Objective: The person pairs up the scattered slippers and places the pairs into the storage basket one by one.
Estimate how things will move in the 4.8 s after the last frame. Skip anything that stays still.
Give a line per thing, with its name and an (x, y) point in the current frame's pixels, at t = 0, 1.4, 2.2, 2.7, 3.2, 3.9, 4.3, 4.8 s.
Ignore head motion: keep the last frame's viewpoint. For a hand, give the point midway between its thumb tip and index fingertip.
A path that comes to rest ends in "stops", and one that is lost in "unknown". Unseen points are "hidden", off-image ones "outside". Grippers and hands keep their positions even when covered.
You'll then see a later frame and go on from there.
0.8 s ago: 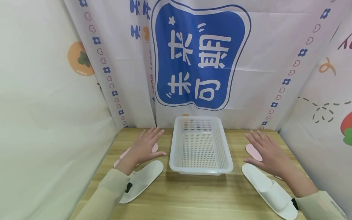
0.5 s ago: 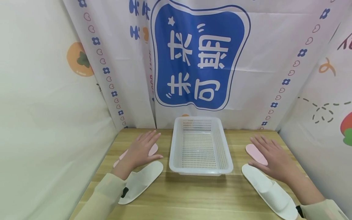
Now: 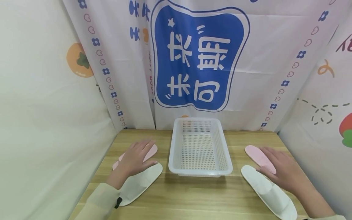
white slipper: (269, 192) (269, 192) (264, 188) (264, 187) (265, 188) (265, 188) (265, 188) (266, 183)
left hand: (151, 151) (135, 175) (134, 181) (132, 182) (132, 182) (132, 182) (132, 183) (131, 180)
right hand: (254, 159) (258, 179) (258, 185) (258, 189) (262, 193) (263, 193) (263, 193) (264, 188)

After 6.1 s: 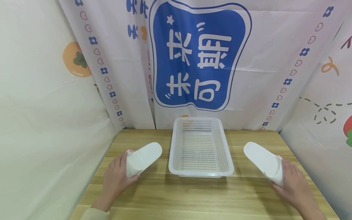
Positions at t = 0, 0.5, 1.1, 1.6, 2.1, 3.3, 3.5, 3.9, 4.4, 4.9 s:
white slipper: (138, 162) (143, 156) (152, 151) (160, 148) (166, 147) (175, 144) (177, 144) (180, 143) (182, 143) (185, 143)
white slipper: (271, 166) (269, 160) (265, 155) (260, 151) (255, 149) (243, 147) (240, 146) (236, 146) (232, 146) (228, 147)
left hand: (127, 164) (133, 158) (142, 151) (150, 149) (156, 146) (166, 144) (167, 143) (171, 143) (174, 144) (176, 143)
right hand: (271, 168) (271, 163) (267, 158) (261, 153) (258, 151) (247, 151) (244, 150) (240, 150) (236, 150) (232, 150)

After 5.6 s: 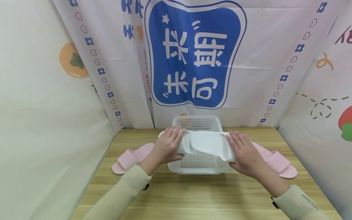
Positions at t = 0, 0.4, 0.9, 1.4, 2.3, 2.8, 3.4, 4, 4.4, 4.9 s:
white slipper: (186, 142) (186, 144) (189, 144) (190, 145) (194, 146) (196, 146) (198, 146) stops
white slipper: (220, 145) (217, 147) (216, 147) (214, 147) (212, 147) (212, 148) (211, 148) stops
left hand: (180, 142) (182, 143) (184, 143) (186, 144) (189, 145) (191, 146) (192, 146) stops
right hand: (223, 148) (221, 150) (218, 150) (216, 150) (213, 150) (213, 150) (210, 150) (208, 150) stops

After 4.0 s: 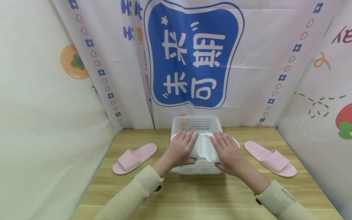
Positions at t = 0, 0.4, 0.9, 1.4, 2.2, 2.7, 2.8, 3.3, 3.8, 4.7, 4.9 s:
white slipper: (210, 148) (209, 148) (209, 148) (209, 150) (208, 151) (209, 152) (209, 153) stops
right hand: (208, 149) (207, 149) (205, 149) (205, 150) (204, 151) (205, 154) (206, 156) (208, 162) stops

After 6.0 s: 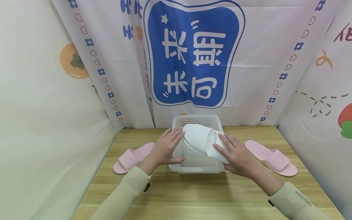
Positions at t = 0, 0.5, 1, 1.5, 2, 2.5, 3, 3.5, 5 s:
white slipper: (202, 139) (204, 136) (204, 133) (204, 131) (203, 128) (202, 128) (202, 127) (205, 127) (205, 133)
white slipper: (214, 145) (215, 143) (215, 140) (213, 138) (209, 136) (207, 135) (206, 134) (208, 134) (208, 139)
left hand: (180, 146) (172, 151) (169, 155) stops
right hand: (214, 153) (214, 150) (213, 147) (210, 145) (207, 142) (203, 140) (201, 139) (201, 138) (196, 140)

